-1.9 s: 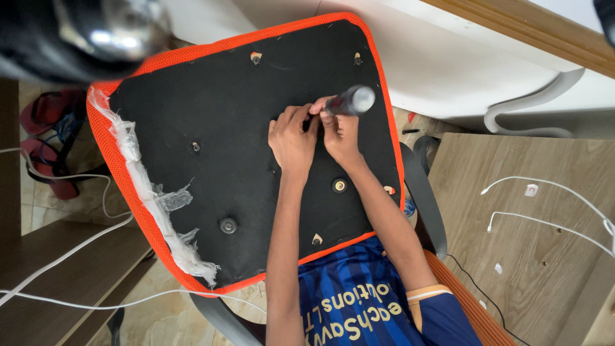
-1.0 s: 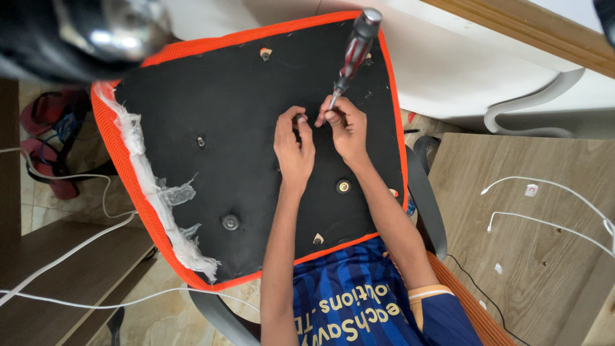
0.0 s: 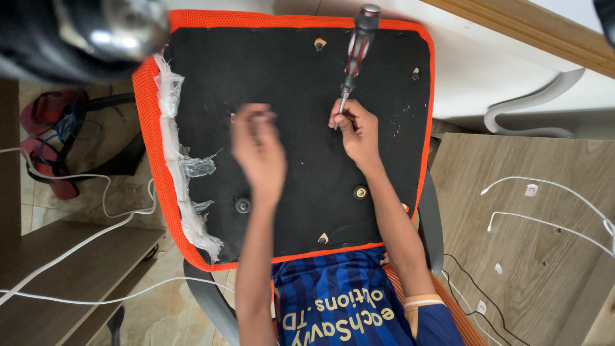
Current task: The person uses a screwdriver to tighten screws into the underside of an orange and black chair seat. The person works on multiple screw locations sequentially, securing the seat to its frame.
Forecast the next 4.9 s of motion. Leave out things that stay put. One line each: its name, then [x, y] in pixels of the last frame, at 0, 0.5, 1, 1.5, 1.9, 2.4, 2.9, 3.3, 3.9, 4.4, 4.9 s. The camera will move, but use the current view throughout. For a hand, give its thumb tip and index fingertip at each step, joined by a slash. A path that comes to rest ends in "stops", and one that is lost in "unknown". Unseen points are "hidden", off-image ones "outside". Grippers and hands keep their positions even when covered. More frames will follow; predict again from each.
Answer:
red and black screwdriver: [355, 60] [345, 67] [328, 62] [253, 75] [250, 99] [242, 94] [267, 94] [299, 68] [307, 70] [302, 76] [290, 68]
orange and black chair seat: [290, 137] [290, 138] [295, 146] [301, 147] [308, 142] [309, 140] [323, 137] [334, 130] stops
left hand: [260, 116]/[262, 107] [164, 127]/[156, 114] [177, 136]/[171, 128] [190, 130]/[185, 121] [209, 128]/[207, 115] [240, 123]/[231, 114] [267, 107]/[268, 100] [290, 87]/[289, 75] [293, 90]/[296, 74] [290, 100]/[294, 94] [287, 95]/[290, 96]
right hand: [333, 113]/[331, 111] [336, 119]/[333, 117] [318, 119]/[316, 117] [247, 115]/[244, 111] [252, 117]/[250, 111] [254, 114]/[251, 106] [276, 107]/[271, 98] [294, 95]/[293, 82] [297, 88]/[306, 62] [293, 90]/[287, 80] [285, 90]/[297, 65]

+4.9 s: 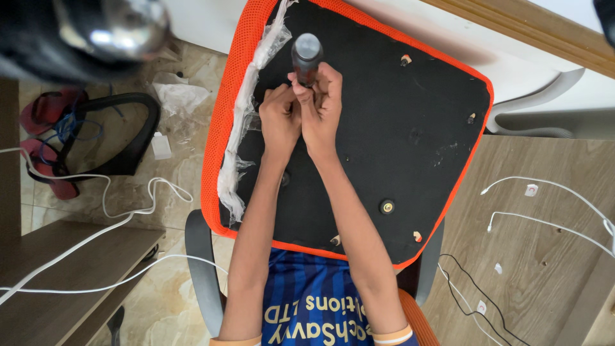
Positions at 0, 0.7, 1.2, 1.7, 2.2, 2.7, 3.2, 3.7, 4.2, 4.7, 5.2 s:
red and black screwdriver: [306, 67] [316, 67] [318, 60] [318, 58] [333, 69] [309, 67] [307, 70] [330, 53] [330, 61] [335, 53] [324, 71]
left hand: [300, 95]/[303, 96] [308, 92]/[300, 93] [306, 91]/[306, 89] [306, 89]/[298, 93] [304, 97]/[300, 97] [304, 101]/[301, 92] [303, 98]/[299, 97] [305, 95]/[302, 96] [308, 99]/[306, 82] [307, 94]/[302, 95] [305, 98]/[302, 93]
right hand: [300, 87]/[312, 65] [312, 83]/[306, 67] [312, 82]/[311, 78] [301, 86]/[303, 80] [311, 87]/[306, 84] [310, 90]/[307, 83] [303, 89]/[309, 81] [304, 89]/[306, 84] [313, 87]/[310, 85] [310, 84]/[313, 82] [305, 90]/[303, 87]

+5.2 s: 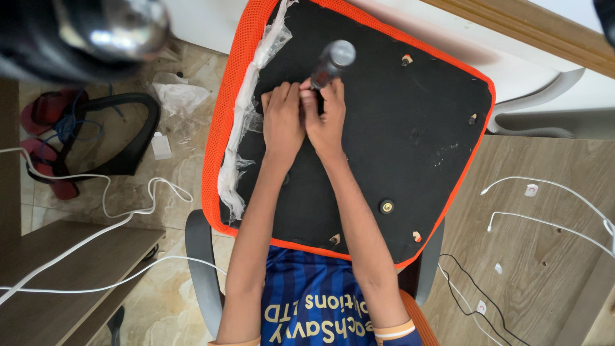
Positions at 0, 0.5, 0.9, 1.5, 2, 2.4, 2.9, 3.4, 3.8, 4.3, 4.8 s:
red and black screwdriver: [325, 71] [313, 80] [353, 56] [347, 83] [287, 64] [314, 51] [319, 56] [314, 64] [335, 74] [306, 76] [342, 60]

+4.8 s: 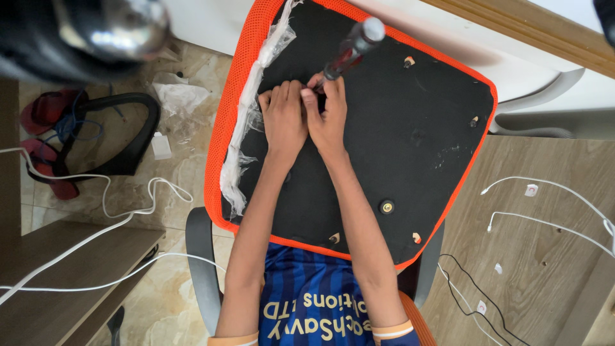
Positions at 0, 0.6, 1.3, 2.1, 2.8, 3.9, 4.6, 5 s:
red and black screwdriver: [344, 59] [347, 61] [338, 74] [333, 72] [283, 91] [346, 76] [308, 77] [343, 59]
right hand: [310, 87]/[309, 87] [314, 87]/[311, 83] [312, 91]/[308, 74] [317, 90]/[310, 87] stops

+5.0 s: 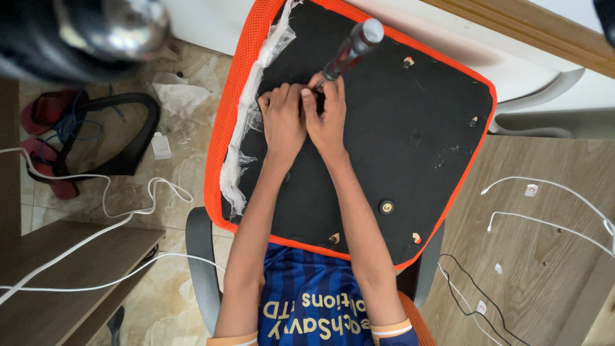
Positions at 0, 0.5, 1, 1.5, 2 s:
red and black screwdriver: [343, 60] [354, 70] [335, 70] [350, 78] [296, 49]
right hand: [310, 89]/[310, 86] [320, 90]/[314, 86] [315, 92]/[309, 87] [315, 91]/[312, 88] [302, 114]/[296, 105]

